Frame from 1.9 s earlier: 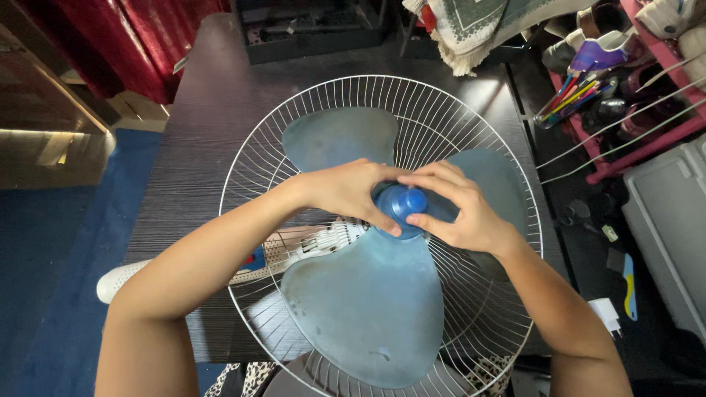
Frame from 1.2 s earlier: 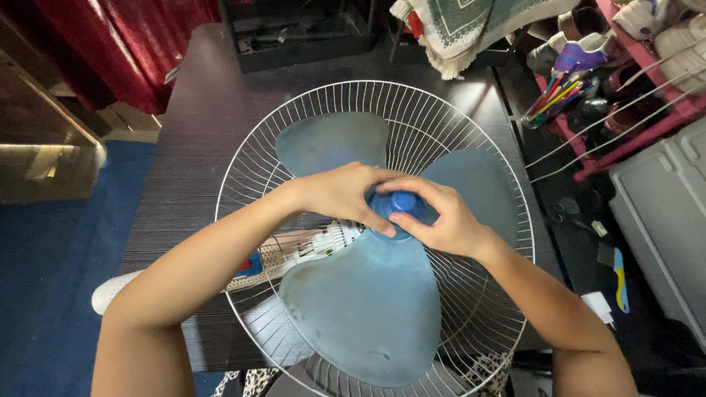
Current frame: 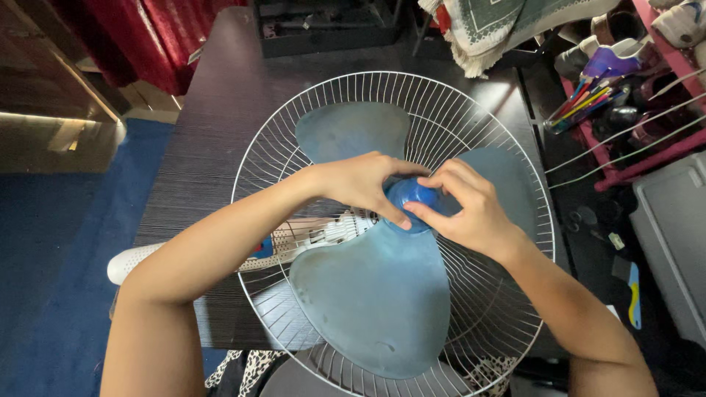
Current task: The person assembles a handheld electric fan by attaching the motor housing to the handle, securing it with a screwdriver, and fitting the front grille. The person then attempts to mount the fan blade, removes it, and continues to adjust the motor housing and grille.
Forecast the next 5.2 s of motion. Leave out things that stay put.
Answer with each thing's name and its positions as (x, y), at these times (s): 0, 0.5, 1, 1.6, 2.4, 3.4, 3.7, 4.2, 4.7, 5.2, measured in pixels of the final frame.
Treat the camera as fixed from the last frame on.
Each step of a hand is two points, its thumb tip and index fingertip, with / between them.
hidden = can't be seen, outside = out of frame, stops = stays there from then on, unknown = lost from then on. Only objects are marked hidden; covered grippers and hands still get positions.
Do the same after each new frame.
right hand: (411, 206)/(426, 183) (424, 215)/(417, 205) (415, 208)/(423, 172) (445, 189)/(445, 140) (453, 170)/(465, 120) (411, 218)/(413, 185) (421, 217)/(410, 190) (424, 213)/(405, 186) (423, 210)/(410, 190) (414, 220)/(426, 189)

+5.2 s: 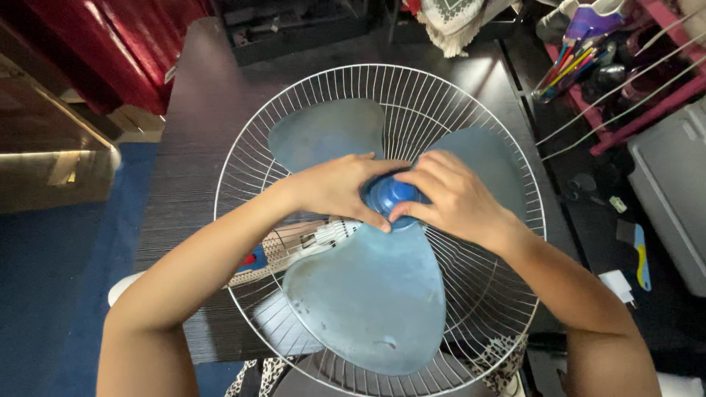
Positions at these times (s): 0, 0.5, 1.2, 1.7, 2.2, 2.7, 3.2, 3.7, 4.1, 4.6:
blue blade cap: (400, 192) (401, 187) (398, 188) (391, 191) (546, 204) hidden hidden hidden (522, 216) (522, 216)
blue three-wing fan blade: (393, 200) (396, 196) (393, 196) (388, 199) (391, 198) (393, 194) (409, 177) (99, 54) (219, 128) (223, 130)
left hand: (385, 234)/(412, 162) (382, 231)/(407, 165) (382, 229)/(411, 164) (380, 232)/(405, 173) (386, 236)/(416, 167) (390, 234)/(405, 168) (404, 221)/(420, 140) (127, 50)/(34, 38) (250, 134)/(208, 120) (218, 77)/(193, 52)
right hand: (400, 215)/(408, 182) (430, 175)/(421, 157) (412, 184)/(414, 157) (390, 206)/(390, 176) (542, 208)/(558, 194) (464, 219)/(447, 197) (482, 189)/(453, 161) (506, 238)/(506, 220) (497, 246)/(496, 228) (512, 240)/(509, 226)

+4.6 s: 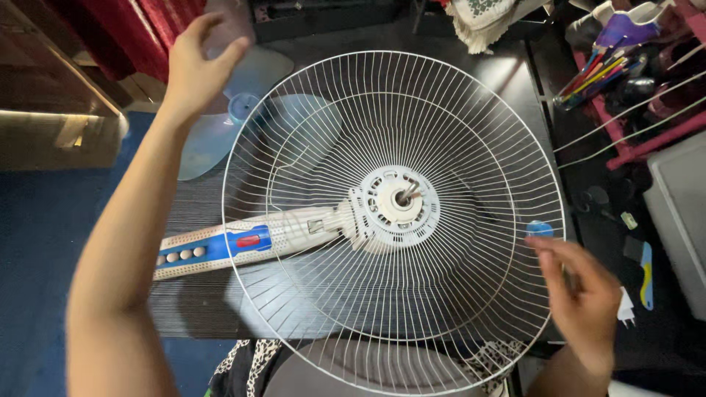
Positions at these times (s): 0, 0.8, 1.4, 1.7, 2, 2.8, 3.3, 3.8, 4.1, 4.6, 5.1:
white plastic ring nut: (400, 200) (401, 205) (398, 210) (401, 206) (402, 207) (404, 209) (403, 217) stops
left hand: (250, 50)/(226, 21) (359, 248)/(394, 173) (358, 254)/(392, 174) (360, 254)/(393, 173) (362, 256)/(392, 175) (355, 252)/(401, 180) (352, 259)/(403, 184) (354, 263)/(404, 188) (355, 263)/(404, 189) stops
right hand: (530, 253)/(528, 238) (400, 238)/(392, 198) (403, 244)/(385, 192) (406, 237)/(389, 182) (424, 217)/(403, 161) (409, 251)/(413, 161) (413, 246)/(410, 156) (419, 222)/(429, 140) (415, 252)/(410, 163) (424, 234)/(424, 154) (430, 215)/(427, 156)

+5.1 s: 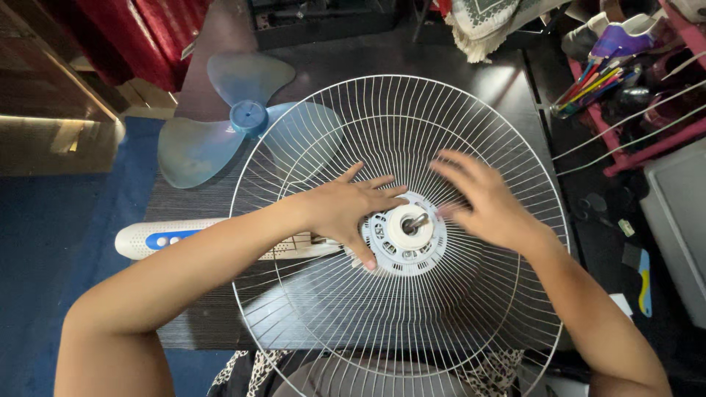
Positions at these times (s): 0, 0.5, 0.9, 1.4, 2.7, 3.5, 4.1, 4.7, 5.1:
white wire fan grille: (404, 234) (404, 234) (404, 234) (404, 234) (372, 62) (288, 115) (296, 103) stops
white plastic ring nut: (409, 227) (414, 228) (417, 228) (651, 209) (548, 265) (545, 266) (550, 260) stops
white fan body with motor housing and blue control panel: (308, 243) (308, 243) (308, 243) (308, 243) (308, 243) (308, 243) (308, 243) (319, 238) (322, 229)
left hand: (364, 276)/(406, 200) (366, 276)/(405, 200) (365, 274)/(406, 198) (291, 210)/(289, 131) (201, 170)/(205, 134) (231, 172)/(186, 158) (361, 216)/(338, 167) (400, 251)/(375, 184) (405, 260)/(375, 181)
right hand: (434, 224)/(430, 165) (444, 203)/(446, 154) (416, 265)/(406, 198) (598, 227)/(670, 201) (532, 257)/(573, 258) (530, 261)/(572, 261) (488, 216)/(503, 199) (486, 212)/(494, 195) (485, 208)/(492, 193)

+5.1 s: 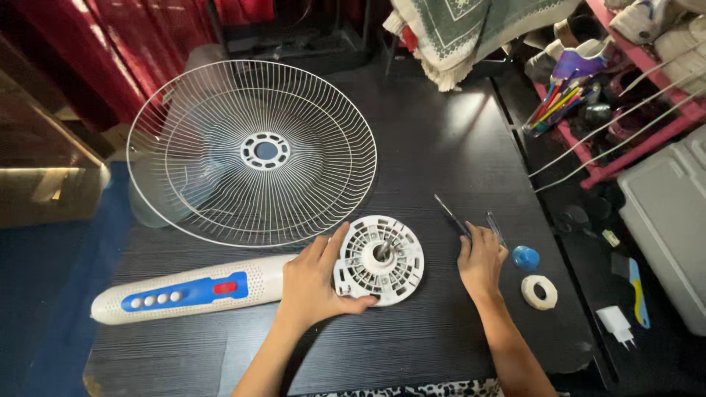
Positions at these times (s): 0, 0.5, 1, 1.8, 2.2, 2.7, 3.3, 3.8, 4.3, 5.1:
black-handled screwdriver: (456, 219) (457, 221) (459, 221) (470, 264) (361, 320) (354, 316) (349, 317) stops
left hand: (378, 303)/(343, 223) (382, 304)/(343, 226) (387, 298)/(347, 228) (311, 297)/(294, 250) (318, 294)/(304, 250) stops
right hand: (462, 237)/(467, 222) (459, 235)/(474, 220) (459, 228)/(469, 225) (481, 292)/(481, 284) (369, 343)/(383, 338) (356, 337)/(370, 332) (348, 333)/(361, 328) (353, 317)/(333, 311) (344, 321)/(342, 301) (346, 318)/(341, 301)

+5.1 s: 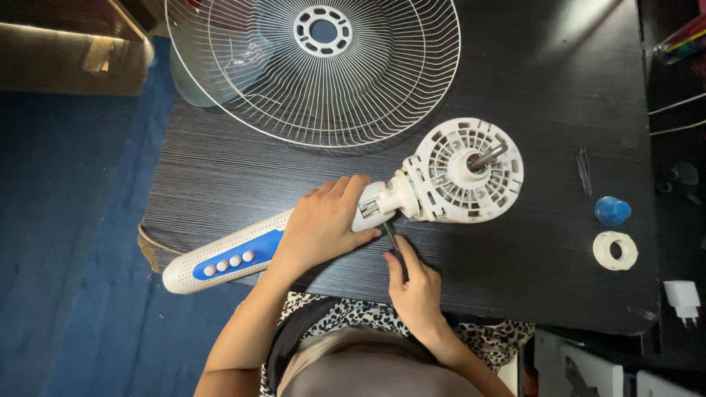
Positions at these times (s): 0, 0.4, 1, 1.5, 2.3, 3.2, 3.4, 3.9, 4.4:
left hand: (376, 233)/(365, 183) (375, 234)/(365, 183) (375, 234)/(364, 184) (376, 237)/(364, 184) (399, 249)/(392, 249) (388, 256)/(396, 236) (390, 258)/(397, 235) (387, 255)/(397, 234) (391, 257)/(398, 228)
right hand: (395, 259)/(391, 240) (408, 251)/(382, 240) (403, 259)/(400, 234) (388, 269)/(395, 244) (409, 271)/(413, 246) (406, 285)/(398, 268) (404, 292)/(394, 270) (401, 294)/(392, 276) (404, 287)/(398, 271)

